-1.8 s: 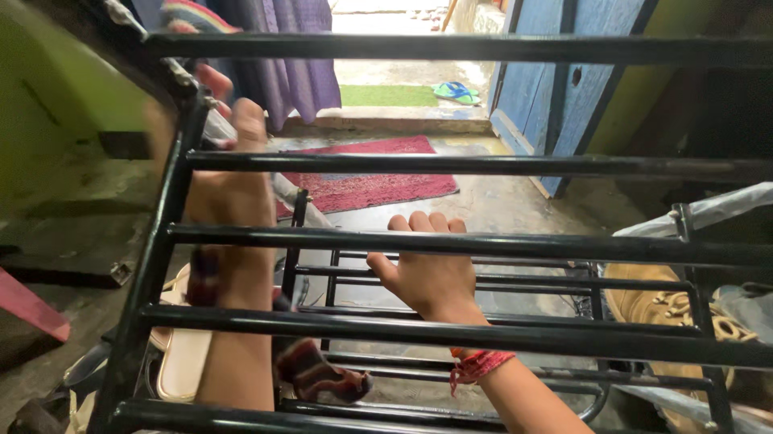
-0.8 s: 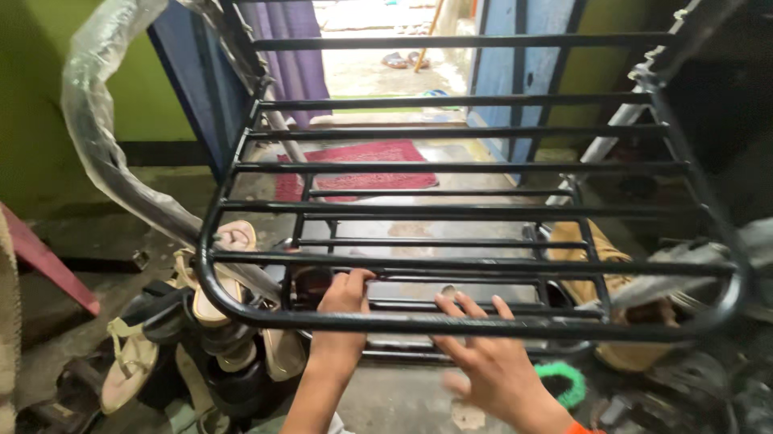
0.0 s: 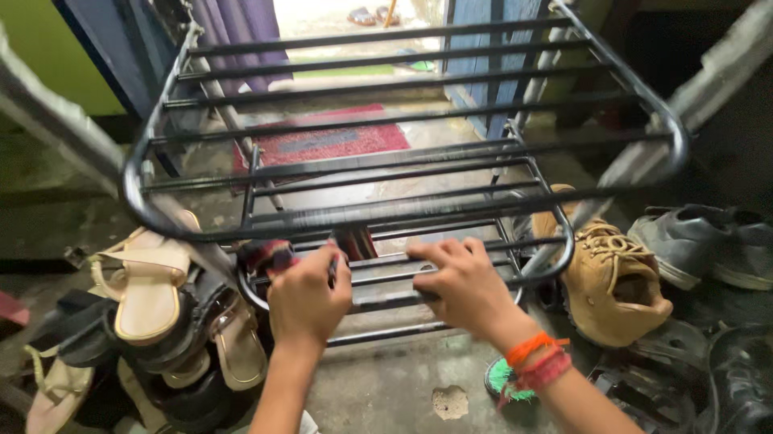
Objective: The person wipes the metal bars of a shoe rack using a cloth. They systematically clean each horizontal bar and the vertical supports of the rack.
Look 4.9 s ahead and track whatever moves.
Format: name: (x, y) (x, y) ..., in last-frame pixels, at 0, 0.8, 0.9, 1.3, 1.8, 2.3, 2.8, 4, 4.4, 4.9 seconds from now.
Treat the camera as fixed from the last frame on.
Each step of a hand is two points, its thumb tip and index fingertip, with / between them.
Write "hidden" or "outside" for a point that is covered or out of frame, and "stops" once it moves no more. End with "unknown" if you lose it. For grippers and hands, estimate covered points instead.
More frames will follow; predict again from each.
dark red striped cloth: (302, 253) (387, 222) (433, 210) (470, 276) (495, 323) (470, 339) (482, 302) (432, 335) (526, 289) (522, 289)
black metal shoe rack: (393, 193) (409, 202) (409, 202) (409, 202) (409, 202) (409, 202) (409, 202) (419, 248) stops
left hand: (344, 259)/(337, 267) (348, 173)/(368, 192) (383, 157)/(406, 177) (469, 251)/(460, 231) (480, 309)/(491, 276) (472, 363)/(467, 304) (441, 314)/(437, 282) (392, 321)/(381, 309) (392, 320)/(379, 309) (384, 322)/(377, 312)
right hand: (427, 295)/(425, 291) (409, 287)/(412, 242) (414, 309)/(430, 251) (505, 278)/(473, 260) (527, 308)/(498, 301) (482, 351)/(462, 309) (493, 317)/(494, 283) (450, 360)/(436, 333) (518, 313)/(513, 286) (509, 308)/(507, 292)

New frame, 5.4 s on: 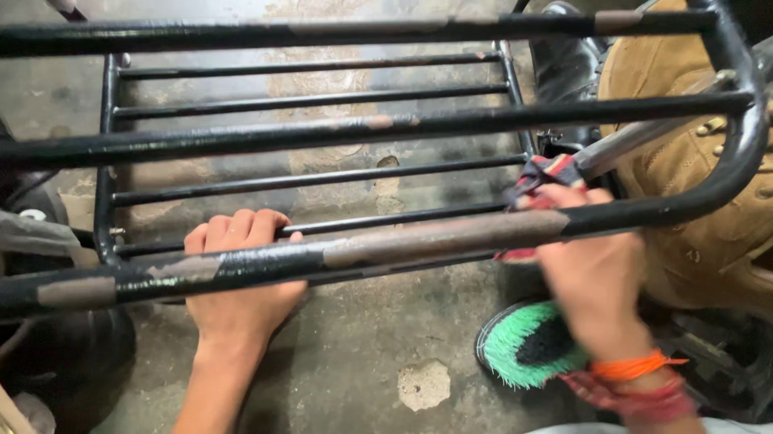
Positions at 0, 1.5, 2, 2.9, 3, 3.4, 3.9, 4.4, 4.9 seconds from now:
dark red striped cloth: (541, 190) (464, 226) (415, 257) (417, 238) (508, 226) (362, 250) (538, 209) (528, 199) (446, 237)
black metal shoe rack: (338, 133) (300, 170) stops
left hand: (298, 237)/(282, 229) (355, 275)/(314, 216) (341, 306)/(304, 218) (343, 358)/(293, 220) (342, 359)/(291, 220) stops
right hand: (510, 217)/(518, 197) (475, 260)/(470, 241) (436, 294)/(422, 265) (409, 282)/(413, 266) (483, 258)/(482, 239) (376, 297)/(364, 265) (524, 234)/(551, 191) (516, 218)/(521, 195) (456, 255)/(457, 235)

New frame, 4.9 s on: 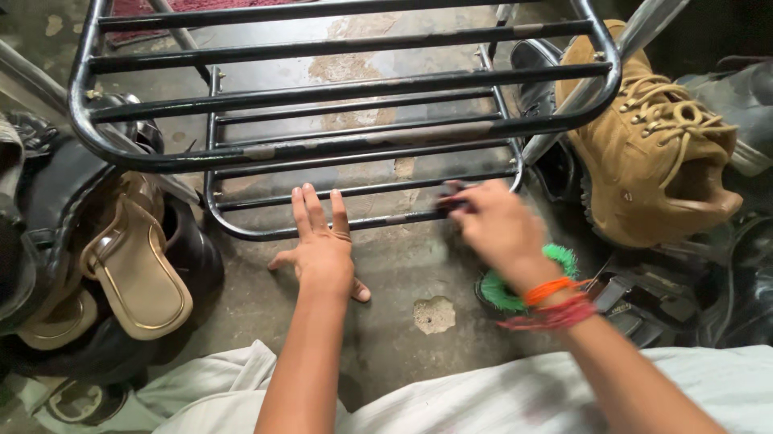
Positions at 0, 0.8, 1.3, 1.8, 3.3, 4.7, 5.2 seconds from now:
dark red striped cloth: (454, 199) (467, 194) (361, 213) (498, 191) (467, 238) (390, 255) (427, 266)
right hand: (462, 213)/(464, 198) (467, 210)/(461, 193) (375, 228)/(373, 213) (497, 201)/(494, 191) (467, 233)/(458, 204) (400, 223)/(392, 208) (449, 239)/(433, 205)

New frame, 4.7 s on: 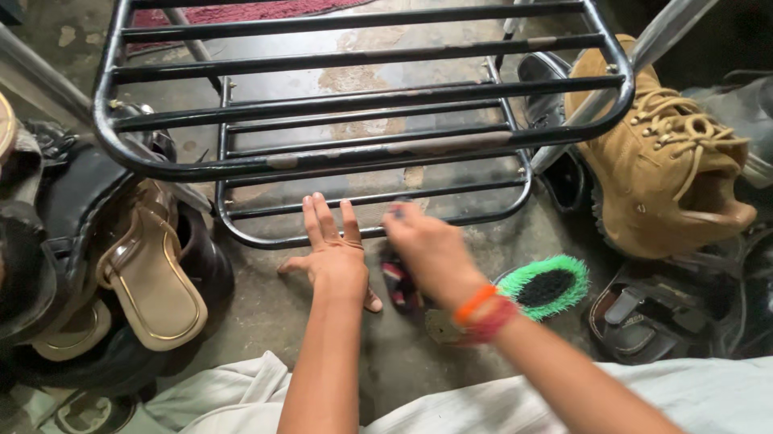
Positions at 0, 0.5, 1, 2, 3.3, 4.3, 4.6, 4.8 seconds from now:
dark red striped cloth: (400, 268) (436, 279) (390, 276) (367, 238) (385, 229) (382, 244) (294, 246) (302, 242)
left hand: (379, 307)/(347, 199) (378, 308)/(352, 205) (379, 252)/(391, 242) (374, 239)/(360, 225) (364, 239)/(366, 220) (367, 251)/(372, 223) (280, 250)/(288, 241) (389, 249)/(388, 230)
right hand: (410, 236)/(402, 222) (459, 252)/(443, 219) (417, 336)/(398, 275) (482, 225)/(469, 212) (407, 266)/(379, 215) (405, 280)/(385, 197) stops

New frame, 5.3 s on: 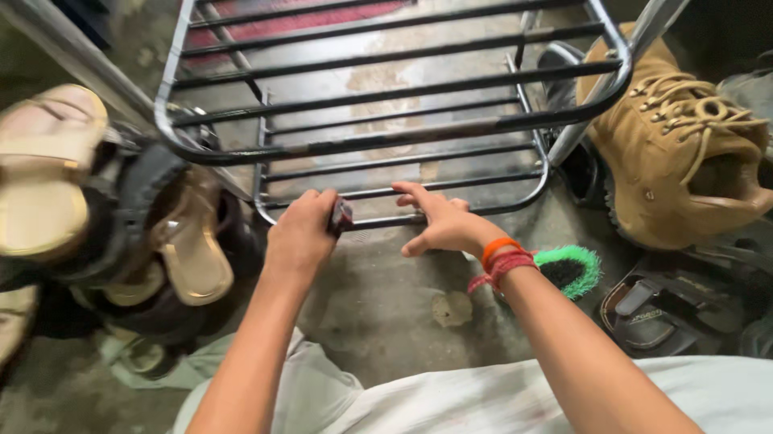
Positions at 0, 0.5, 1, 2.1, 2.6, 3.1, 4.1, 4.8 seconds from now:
dark red striped cloth: (339, 216) (524, 193) (435, 194) (441, 224) (525, 238) (531, 226) (487, 229) (402, 229)
green scrub brush: (559, 272) (559, 272) (559, 272) (559, 272) (541, 337) (511, 337) stops
black metal shoe rack: (393, 96) (393, 96) (386, 92) (388, 113) (391, 109) (398, 111) (395, 114) (412, 116)
left hand: (340, 221)/(336, 207) (453, 220)/(417, 182) (373, 226)/(364, 221) (373, 250)/(364, 241) (524, 326)/(506, 283) (411, 254)/(395, 254) (318, 250)/(306, 251) (325, 250)/(306, 254)
right hand: (408, 255)/(396, 183) (534, 235)/(537, 203) (430, 231)/(432, 210) (442, 244)/(455, 234) (530, 261)/(538, 254) (534, 262)/(534, 232) (491, 259)/(473, 234) (414, 258)/(401, 241)

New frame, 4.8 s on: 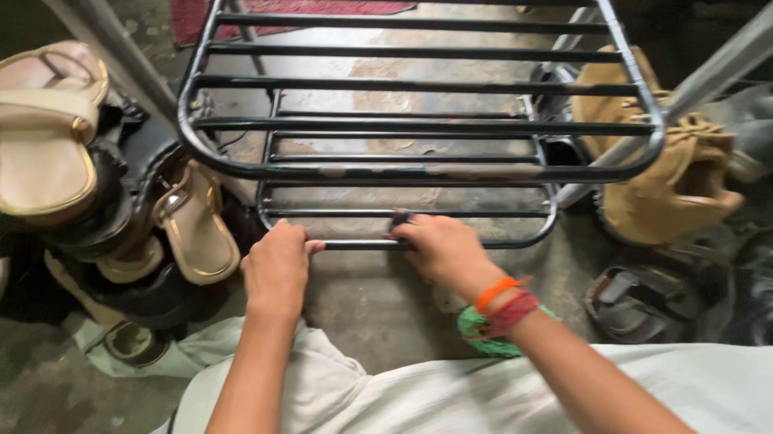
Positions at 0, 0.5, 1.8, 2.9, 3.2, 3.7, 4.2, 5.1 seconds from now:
dark red striped cloth: (401, 225) (555, 215) (487, 228) (352, 222) (458, 216) (411, 224) (470, 213) (305, 215)
black metal shoe rack: (417, 115) (396, 107) (400, 113) (417, 110) (415, 109) (420, 111) (409, 104) (435, 111)
left hand: (321, 244)/(301, 247) (323, 238)/(334, 197) (339, 240)/(340, 217) (336, 221)/(334, 214) (330, 225)/(341, 208) (336, 243)/(346, 208) (314, 252)/(280, 205) (311, 251)/(271, 203)
right hand: (411, 254)/(399, 237) (568, 219)/(558, 185) (486, 225)/(478, 207) (359, 226)/(352, 209) (463, 230)/(449, 203) (407, 232)/(399, 208) (479, 233)/(466, 193) (313, 216)/(304, 203)

